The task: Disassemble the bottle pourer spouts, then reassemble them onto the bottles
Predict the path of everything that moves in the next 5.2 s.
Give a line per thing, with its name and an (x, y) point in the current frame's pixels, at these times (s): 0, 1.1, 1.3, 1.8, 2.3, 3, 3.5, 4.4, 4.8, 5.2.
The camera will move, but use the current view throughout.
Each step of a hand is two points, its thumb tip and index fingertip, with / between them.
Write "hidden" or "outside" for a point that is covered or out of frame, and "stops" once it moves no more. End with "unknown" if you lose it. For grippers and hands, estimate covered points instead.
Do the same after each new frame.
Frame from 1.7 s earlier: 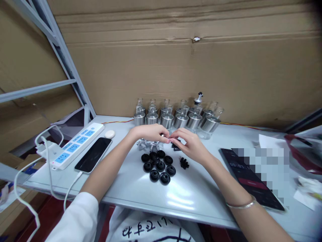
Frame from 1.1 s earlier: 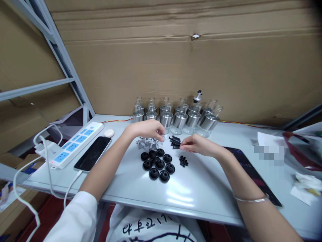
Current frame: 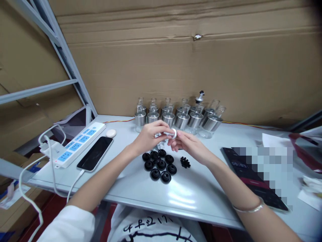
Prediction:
silver pourer spout: (170, 134) (160, 142) (161, 139) (163, 141) (161, 140) (159, 139) (152, 138) hidden hidden hidden
black pourer stopper: (175, 134) (165, 144) (166, 140) (168, 141) (165, 141) (165, 142) (171, 142) (162, 154) stops
left hand: (171, 135)/(175, 135) (159, 142)/(160, 143) (160, 137)/(163, 137) (167, 149)/(169, 135) (166, 145)/(165, 139) (163, 140)/(159, 145) (156, 129)/(152, 144) (158, 145)/(159, 133) (158, 143)/(159, 134) (157, 139)/(158, 133)
right hand: (176, 131)/(171, 140) (166, 150)/(173, 152) (166, 144)/(172, 143) (170, 139)/(175, 142) (165, 139)/(166, 140) (165, 145)/(165, 142) (174, 144)/(170, 142) (172, 140)/(165, 135) (201, 100)/(210, 89) (192, 102)/(197, 98)

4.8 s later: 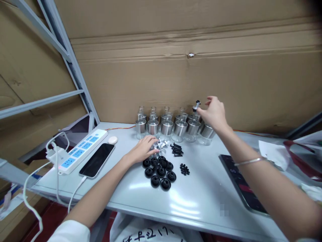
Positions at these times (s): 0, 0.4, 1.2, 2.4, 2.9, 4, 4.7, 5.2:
glass bottle with steel sleeve: (193, 126) (193, 125) (197, 132) (189, 151) (188, 151) (198, 141) (194, 135) (193, 135)
silver pourer spout with black stopper: (197, 107) (198, 103) (198, 110) (168, 145) (169, 147) (138, 120) (139, 130) (148, 109)
thin black pourer insert: hidden hidden hidden (162, 142) (163, 146) (132, 120) (134, 127) hidden
left hand: (158, 150)/(159, 141) (157, 145)/(158, 140) (157, 141)/(159, 133) (165, 146)/(165, 147) (165, 148)/(163, 143) (136, 122)/(137, 124) (140, 127)/(139, 128) (151, 108)/(154, 102)
right hand: (198, 109)/(206, 99) (190, 110)/(195, 106) (191, 126)/(192, 106) (168, 152)/(168, 142) (169, 154)/(168, 143) (196, 126)/(197, 123) (195, 126)/(196, 119) (189, 121)/(192, 112)

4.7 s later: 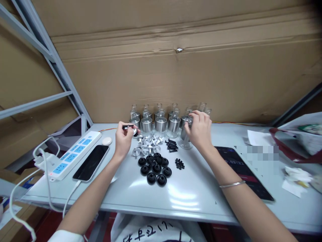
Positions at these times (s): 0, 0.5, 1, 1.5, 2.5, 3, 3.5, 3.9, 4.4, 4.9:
glass bottle with steel sleeve: (187, 130) (186, 130) (187, 124) (185, 122) stops
silver pourer spout with black stopper: (131, 129) (139, 107) (140, 107) (139, 106) (140, 109) (141, 111) hidden hidden hidden hidden
left hand: (132, 126)/(131, 128) (143, 106)/(146, 100) (145, 108)/(147, 105) (145, 108)/(147, 105) (146, 113)/(146, 104) stops
right hand: (187, 121)/(188, 114) (182, 116)/(184, 108) (183, 110)/(182, 102) (172, 102)/(172, 101) (154, 110)/(157, 104) (163, 102)/(168, 101) (192, 101)/(193, 103) (195, 108)/(195, 104) (190, 105)/(192, 101) (187, 103)/(188, 104)

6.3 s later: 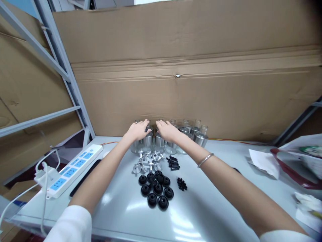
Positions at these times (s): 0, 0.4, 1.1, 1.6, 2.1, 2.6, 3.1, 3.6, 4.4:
silver pourer spout with black stopper: (147, 129) (148, 132) (159, 163) (156, 162) (149, 156) (153, 159) (158, 165) (159, 158) (153, 155)
thin black pourer insert: hidden hidden (165, 163) (171, 159) (179, 154) (180, 162) hidden hidden hidden
small black pourer cap: hidden hidden hidden hidden hidden hidden (163, 163) (163, 161) (179, 170)
left hand: (150, 130)/(149, 121) (154, 131)/(151, 121) (159, 164)/(159, 158) (160, 161)/(154, 160) (154, 157)/(148, 155) (157, 160)/(151, 157) (161, 166)/(158, 162) (156, 160)/(158, 158) (156, 161)/(157, 160)
right hand: (158, 130)/(155, 123) (155, 127)/(151, 119) (160, 165)/(159, 165) (175, 149)/(170, 155) (181, 148)/(177, 152) (184, 154)/(185, 160) (163, 161)/(165, 168) (164, 157)/(169, 170) (178, 172)/(181, 171)

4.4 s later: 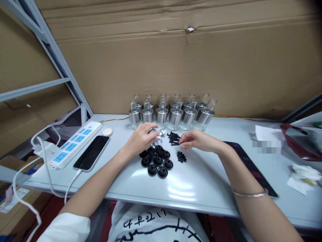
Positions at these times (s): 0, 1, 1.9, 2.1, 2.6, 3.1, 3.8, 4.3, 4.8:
small black pourer cap: (180, 145) (181, 148) (181, 149) (180, 149) (177, 151) (176, 153) (176, 153) hidden hidden
right hand: (179, 146)/(181, 146) (182, 151)/(183, 152) (184, 150)/(182, 152) (180, 150)/(182, 153) (182, 153)/(177, 153) (184, 153)/(182, 151) (182, 150)/(178, 153) (173, 147)/(176, 156) (174, 155)/(177, 157)

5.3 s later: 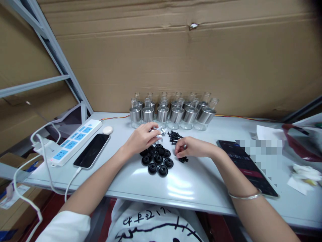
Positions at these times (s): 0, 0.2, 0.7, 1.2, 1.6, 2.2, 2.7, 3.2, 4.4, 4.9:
silver pourer spout with black stopper: (153, 129) (154, 129) (153, 129) (153, 130) (152, 130) (153, 135) (161, 133) (161, 137) (157, 139) (164, 137)
left hand: (159, 136)/(159, 135) (159, 137)/(159, 135) (159, 137)/(159, 135) (159, 137)/(158, 135) (160, 137)/(158, 135) (162, 137)/(161, 135) (160, 135)/(164, 132) (166, 144)/(167, 131) (164, 146)/(164, 135) (165, 139)/(159, 139)
right hand: (175, 157)/(177, 158) (175, 159)/(176, 157) (182, 163)/(176, 153) (188, 164)/(177, 151) (183, 162)/(176, 151) (173, 149)/(172, 148) (167, 130)/(165, 134) (165, 131)/(170, 136) (163, 139)/(169, 140) (167, 134)/(172, 136)

